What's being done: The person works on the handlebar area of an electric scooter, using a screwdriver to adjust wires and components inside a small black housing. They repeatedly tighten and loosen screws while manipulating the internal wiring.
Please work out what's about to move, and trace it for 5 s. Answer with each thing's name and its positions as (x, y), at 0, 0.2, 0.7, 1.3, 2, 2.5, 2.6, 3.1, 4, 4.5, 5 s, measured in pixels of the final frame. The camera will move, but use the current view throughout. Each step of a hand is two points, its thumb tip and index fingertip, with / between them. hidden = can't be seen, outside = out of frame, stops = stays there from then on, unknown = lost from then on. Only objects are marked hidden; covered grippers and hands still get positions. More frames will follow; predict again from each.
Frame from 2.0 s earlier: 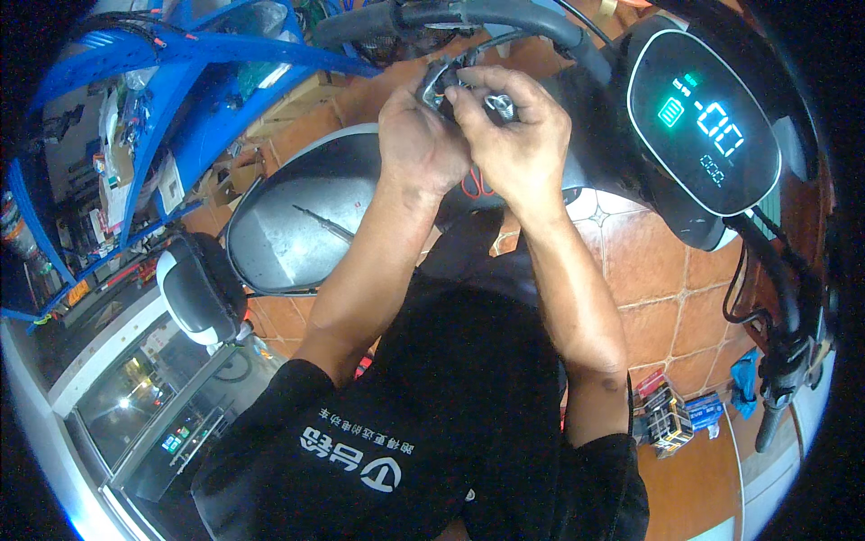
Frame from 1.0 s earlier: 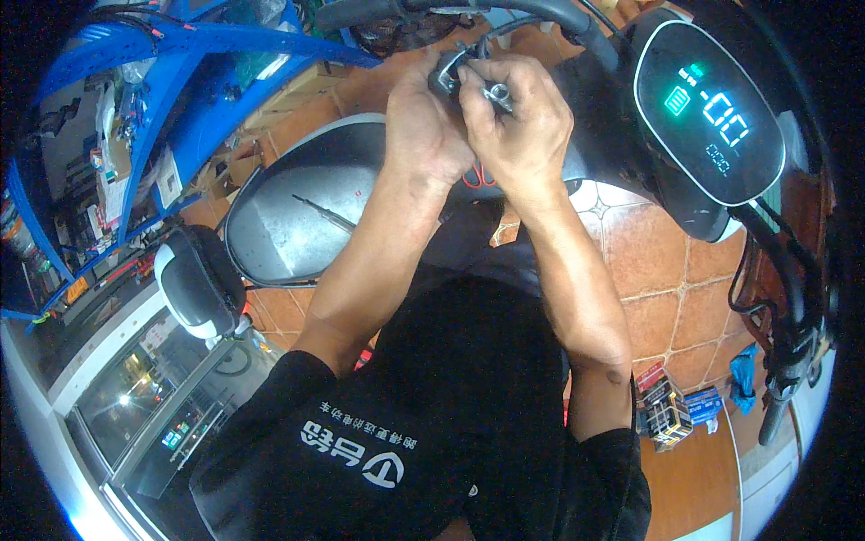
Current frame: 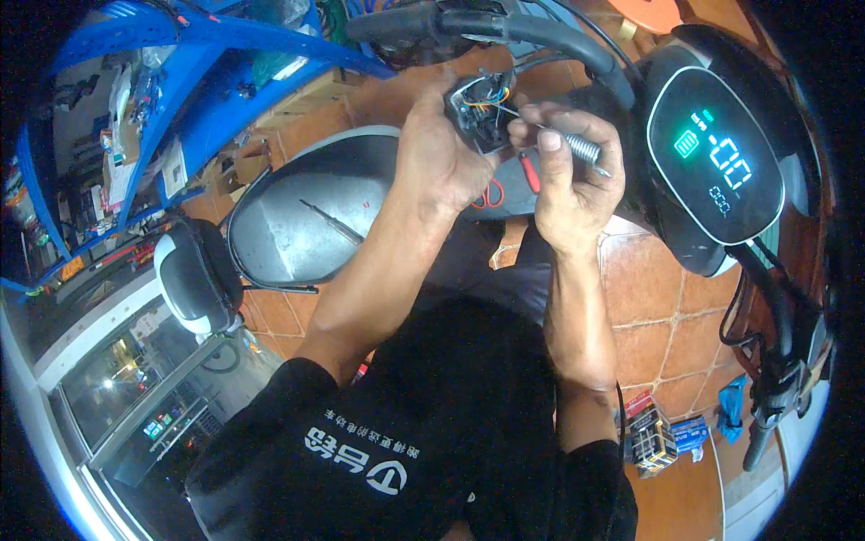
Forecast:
black switch housing with wires: (480, 111) (478, 110) (482, 112) (485, 112) (489, 113) (474, 107) (472, 107) (471, 106) (462, 100) stops
metal spring with long hook: (570, 141) (572, 138) (571, 140) (577, 155) (623, 171) (531, 114) (528, 113) (524, 96) (506, 103) (497, 99) (498, 114)
left hand: (449, 77)/(499, 72) (449, 76)/(501, 71) (448, 77)/(493, 73) (441, 74)/(485, 74) (446, 77)/(482, 74) (433, 78)/(466, 73) (433, 79)/(465, 73) (435, 77)/(479, 63) (434, 69)/(469, 58) stops
right hand: (542, 133)/(556, 117) (547, 128)/(553, 115) (547, 130)/(553, 119) (546, 143)/(556, 133) (593, 143)/(583, 119) (494, 107)/(500, 106) (495, 106)/(500, 106) (498, 104)/(504, 104) (486, 98)/(492, 80) (484, 97)/(487, 81) (484, 105)/(482, 84)

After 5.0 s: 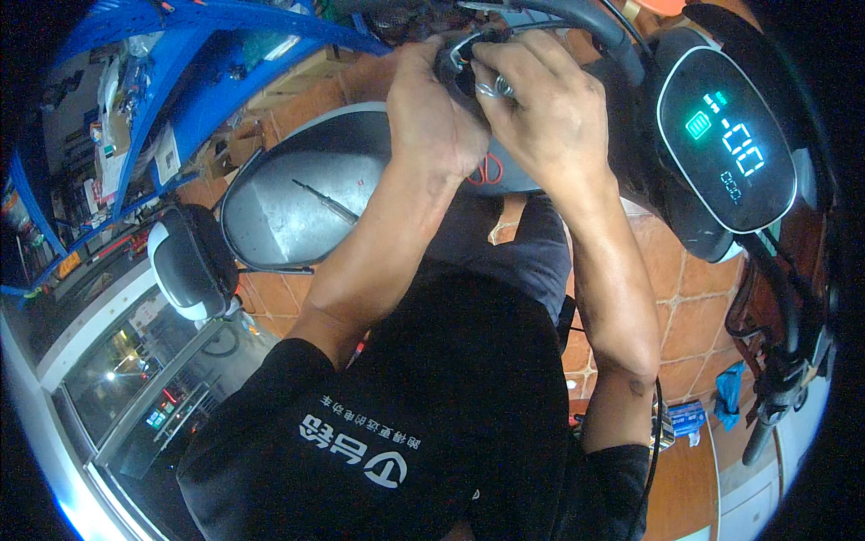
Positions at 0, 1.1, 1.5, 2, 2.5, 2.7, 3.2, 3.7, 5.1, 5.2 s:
black switch housing with wires: (458, 70) (464, 81) (470, 82) (473, 77) (488, 79) (489, 77) (488, 78) (493, 65) (538, 66) (533, 74)
metal spring with long hook: (499, 87) (505, 103) (502, 110) (500, 98) (620, 121) (580, 103) (561, 111) hidden (503, 165) (503, 165)
clear-handled screwdriver: (326, 200) (326, 200) (326, 200) (326, 200) (326, 200) (326, 200) (326, 200) (326, 200) (524, 311) (544, 285)
left hand: (432, 39)/(467, 24) (437, 48)/(471, 41) (440, 44)/(473, 41) (456, 55)/(473, 36) (470, 67)/(466, 37) (467, 68)/(463, 38) (469, 66)/(467, 37) (481, 44)/(483, 22) (525, 41)/(523, 29) (517, 45)/(518, 30)
right hand: (484, 76)/(482, 55) (494, 98)/(488, 62) (502, 105)/(491, 64) (499, 101)/(490, 54) (612, 122)/(652, 83) (543, 102)/(588, 82) (526, 101)/(570, 91) (491, 175)/(503, 165) (523, 313)/(517, 292) (530, 288)/(533, 278)

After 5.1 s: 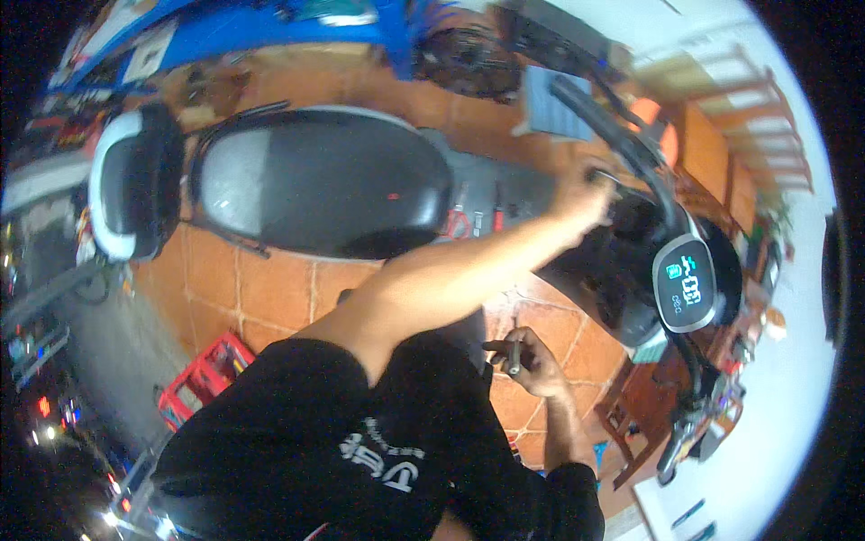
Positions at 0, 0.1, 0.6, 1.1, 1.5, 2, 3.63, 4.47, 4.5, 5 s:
black switch housing with wires: (605, 197) (600, 200) (586, 191) (596, 195) (590, 191) (585, 192) (590, 199) stops
clear-handled screwdriver: (515, 354) (527, 338) (627, 276) (627, 227) (614, 215) (611, 226) (629, 235) (628, 241) (627, 242) (638, 242)
left hand: (609, 180)/(611, 171) (606, 180)/(607, 170) (576, 162)/(594, 162) (591, 182)/(602, 171) (584, 177)/(596, 166) (580, 179)/(591, 170) (589, 174)/(596, 160) (600, 210)/(609, 197) (600, 209)/(610, 198) (599, 218)/(612, 207)
right hand: (502, 357)/(503, 339) (505, 339)/(508, 331) (605, 244)/(608, 235) (599, 200)/(598, 202) (595, 196)/(595, 200) (590, 201)/(595, 203) (598, 211)/(604, 202) (598, 213)/(599, 207) (597, 213)/(598, 208) (609, 221)/(603, 215)

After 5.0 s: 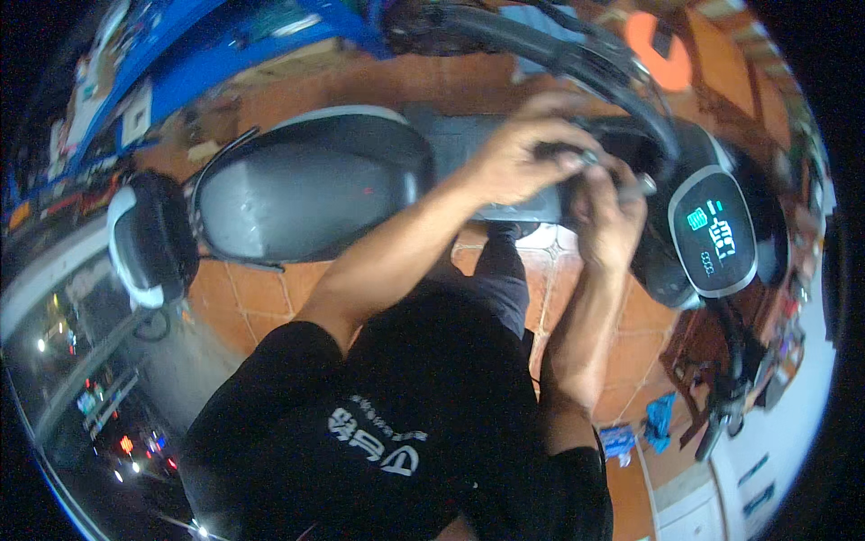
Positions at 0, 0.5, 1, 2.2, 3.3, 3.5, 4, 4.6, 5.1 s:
black switch housing with wires: (557, 151) (582, 147) (574, 148) (565, 144) (567, 147) (568, 147) (569, 146) (561, 141) (554, 135)
clear-handled screwdriver: (630, 191) (395, 200) hidden (639, 206) (643, 180) (642, 176) (642, 171) (639, 184) (632, 185)
small red button cap: (368, 191) (368, 191) hidden (610, 169) (608, 169) (605, 170) (601, 162) (599, 154) (595, 151)
left hand: (577, 168)/(591, 149) (601, 165)/(606, 145) (594, 164)/(603, 144) (580, 165)/(590, 144) (582, 171)/(592, 147) (581, 170)/(592, 148) (579, 167)/(594, 148) (580, 161)/(589, 140) (574, 159)/(585, 137)
right hand: (594, 167)/(589, 160) (389, 201)/(391, 188) (448, 229)/(450, 210) (601, 178)/(605, 166) (609, 172)/(611, 160) (606, 174)/(617, 159) (599, 169)/(608, 158) (589, 168)/(600, 153) (585, 165)/(596, 154)

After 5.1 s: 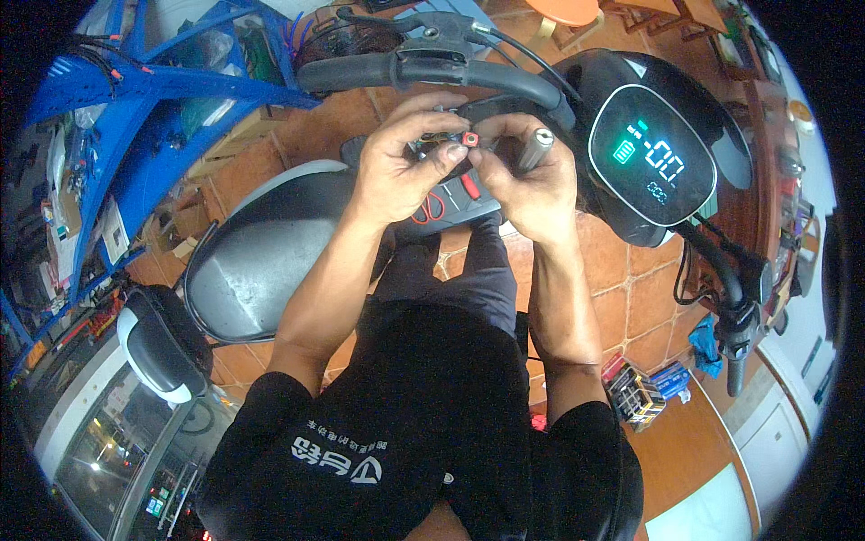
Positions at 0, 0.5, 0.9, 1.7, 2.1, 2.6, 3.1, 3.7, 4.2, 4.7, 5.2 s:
black switch housing with wires: (432, 141) (445, 145) (440, 152) (446, 156) (447, 155) (451, 154) (453, 154) (454, 157) (448, 157) (457, 165) (458, 167)
clear-handled screwdriver: (532, 151) (571, 155) (592, 164) (573, 218) (570, 216) (571, 219) (579, 215) (585, 204) stops
small red button cap: (470, 139) (473, 139) (476, 145) (482, 151) (482, 150) (487, 149) (488, 149) (490, 148) (486, 148) (485, 145) (476, 153)
left hand: (462, 154)/(465, 127) (465, 156)/(470, 126) (467, 161)/(472, 134) (480, 167)/(472, 137) (482, 164)/(474, 135) (481, 164)/(477, 136) (482, 165)/(477, 139) (483, 166)/(479, 139) (482, 163)/(477, 134) (482, 166)/(482, 140) (472, 165)/(480, 142)
right hand: (474, 155)/(481, 139) (530, 141)/(514, 132) (637, 193)/(616, 161) (535, 198)/(546, 172) (533, 195)/(542, 173) (534, 196)/(543, 173) (539, 192)/(552, 173) (544, 180)/(558, 165) (533, 182)/(548, 166) (541, 181)/(553, 160) (542, 186)/(558, 163)

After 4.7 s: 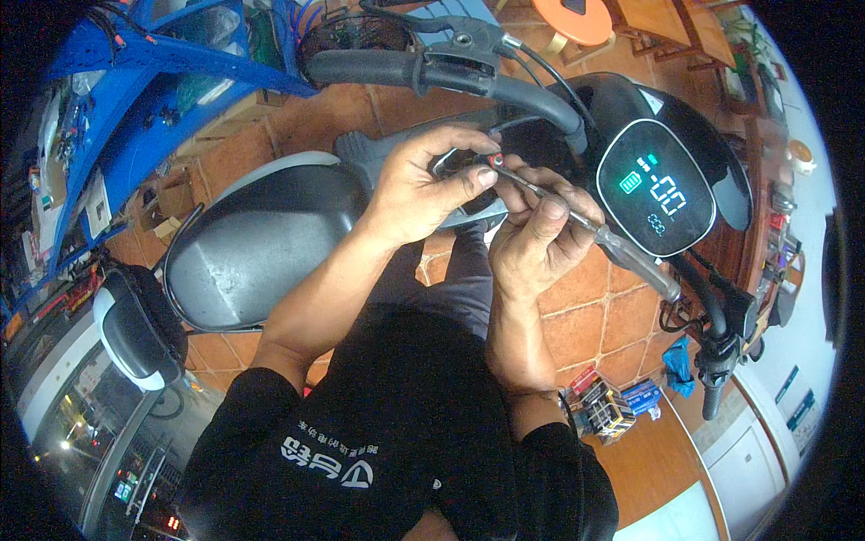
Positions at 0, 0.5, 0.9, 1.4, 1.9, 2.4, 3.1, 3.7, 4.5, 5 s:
clear-handled screwdriver: (591, 227) (588, 231) (586, 231) (584, 250) (589, 256) (592, 256) (580, 265) (584, 262) (597, 245) (598, 243)
small red button cap: (496, 160) (487, 166) (489, 165) (496, 180) (500, 182) (501, 184) (501, 180) stops
left hand: (490, 179)/(493, 153) (481, 178)/(492, 156) (484, 178)/(491, 159) (489, 191)/(496, 174) (496, 193)/(498, 176) (496, 194)/(501, 176) (492, 193)/(501, 172) (497, 189)/(502, 168) stops
right hand: (550, 203)/(564, 183) (551, 208)/(568, 186) (537, 199)/(572, 184) (532, 211)/(564, 210) (539, 218)/(568, 215) (541, 215)/(569, 216) (531, 212)/(563, 219) (534, 213)/(563, 216) (535, 200)/(560, 199) (544, 199)/(565, 200)

